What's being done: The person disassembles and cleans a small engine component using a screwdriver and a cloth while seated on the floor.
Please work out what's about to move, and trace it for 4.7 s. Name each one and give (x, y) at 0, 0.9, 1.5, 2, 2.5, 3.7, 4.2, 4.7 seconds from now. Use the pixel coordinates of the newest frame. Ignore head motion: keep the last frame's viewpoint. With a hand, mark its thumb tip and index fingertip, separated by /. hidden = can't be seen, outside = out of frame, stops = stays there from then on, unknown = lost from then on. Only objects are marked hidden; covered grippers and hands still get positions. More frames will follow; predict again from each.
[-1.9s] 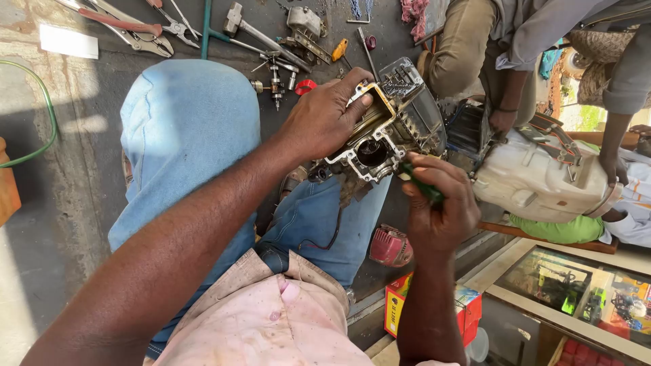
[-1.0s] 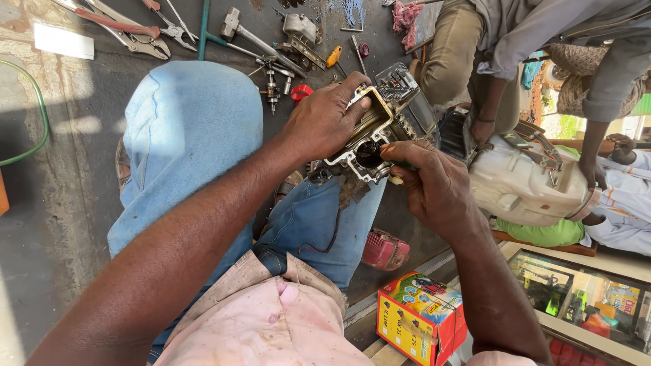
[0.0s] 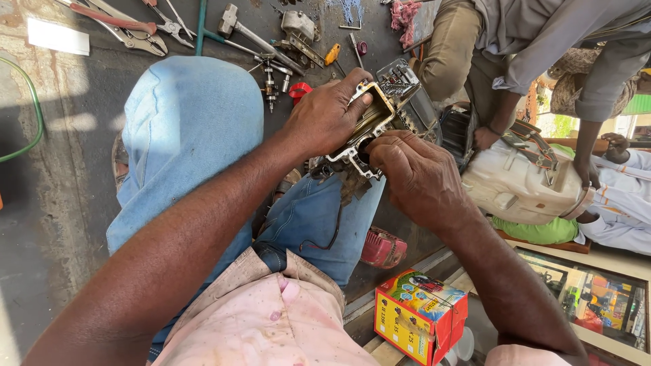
right hand: (384, 163)/(381, 159) (386, 182)/(383, 174) (402, 182)/(394, 164) (410, 184)/(407, 173) (407, 198)/(393, 184) (393, 178)/(395, 161) (404, 186)/(391, 163) (404, 179)/(389, 154)

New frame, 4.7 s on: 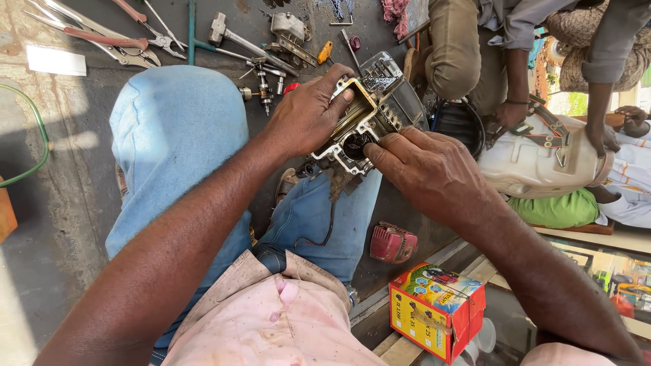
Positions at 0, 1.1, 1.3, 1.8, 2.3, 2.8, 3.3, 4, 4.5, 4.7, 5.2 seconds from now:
green-handled screwdriver: hidden hidden hidden hidden hidden hidden (403, 167) (384, 158) (386, 159) (384, 160) (393, 169)
right hand: (389, 171)/(371, 147) (392, 174)/(376, 152) (392, 173)/(378, 153) (389, 175)/(372, 151) (397, 176)/(379, 150) (372, 161)/(382, 150) (389, 167)/(414, 152) (375, 159)/(398, 152) (379, 162)/(402, 159) (376, 163)/(399, 159) (386, 174)/(413, 172)

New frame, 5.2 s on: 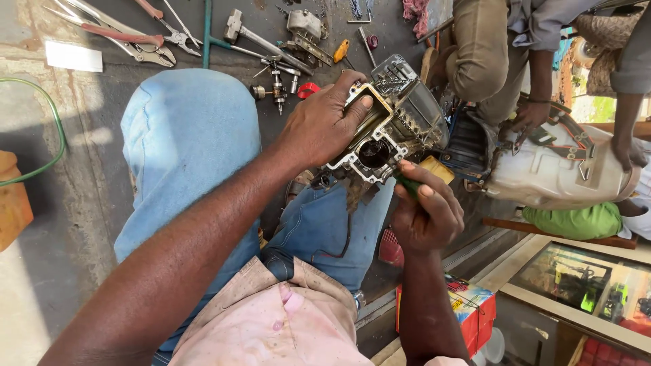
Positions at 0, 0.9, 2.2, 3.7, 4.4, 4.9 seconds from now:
green-handled screwdriver: (404, 181) (397, 182) (383, 186) hidden hidden hidden
right hand: (396, 186)/(425, 186) (391, 183)/(411, 187) (383, 187)/(394, 191) (371, 201)/(363, 196) (370, 196)/(375, 202) (439, 178)/(416, 172)

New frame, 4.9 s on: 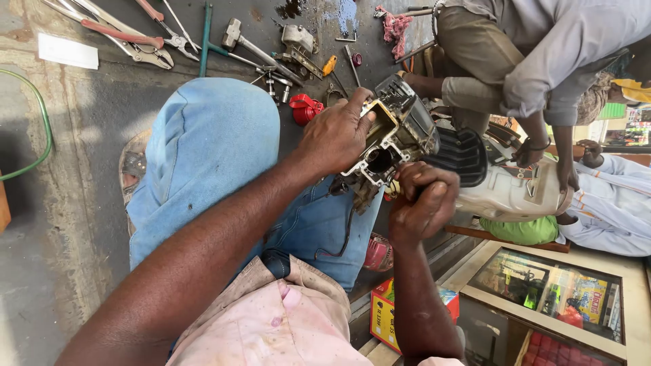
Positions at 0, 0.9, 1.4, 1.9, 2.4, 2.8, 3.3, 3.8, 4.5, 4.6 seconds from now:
green-handled screwdriver: hidden hidden (410, 189) (407, 182) (402, 190) (398, 195) (406, 197) (411, 184) stops
right hand: (444, 186)/(422, 181) (424, 188)/(407, 181) (397, 185)/(410, 176) (405, 179)/(410, 180) (381, 207)/(384, 199) (389, 193)/(401, 189) (397, 190)/(406, 189) (403, 178)/(418, 181) (402, 185)/(411, 176) (402, 182)/(414, 175)

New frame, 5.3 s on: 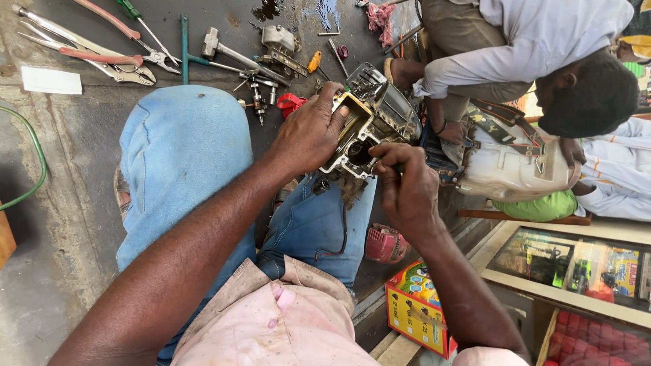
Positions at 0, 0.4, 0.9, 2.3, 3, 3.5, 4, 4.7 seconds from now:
small metal engine block: (370, 124) (372, 124) (372, 122) (365, 125) (375, 119) (396, 99) (410, 121) (405, 128)
green-handled screwdriver: (393, 168) (394, 163) hidden (410, 170) (512, 225) (512, 148) (512, 66) (534, 242)
left hand: (344, 109)/(341, 91) (344, 109)/(340, 89) (343, 108)/(338, 91) (333, 102)/(327, 88) (342, 97)/(341, 79) (337, 99)/(348, 74) (354, 102)/(358, 88) (369, 110)/(367, 97)
right hand: (381, 159)/(393, 158) (379, 157)/(391, 152) (352, 190)/(347, 184) (415, 176)/(436, 169) (557, 254)/(559, 239) unknown

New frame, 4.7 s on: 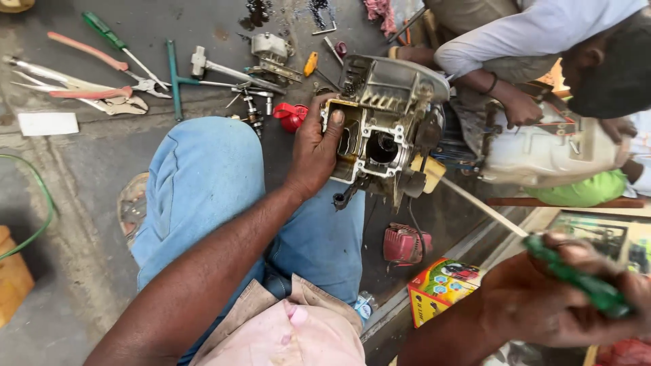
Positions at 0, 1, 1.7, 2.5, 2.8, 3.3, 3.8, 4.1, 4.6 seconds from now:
small metal engine block: (384, 127) (373, 114) (373, 110) (376, 119) (377, 120) (377, 118) stops
green-handled screwdriver: (537, 246) (412, 175) (406, 174) (418, 180) stops
right hand: (569, 287)/(615, 273) (401, 163)/(410, 163) (398, 161)/(403, 162) (403, 168)/(415, 165) (407, 166)/(418, 167) (409, 170)/(414, 171) (413, 168)/(417, 170) stops

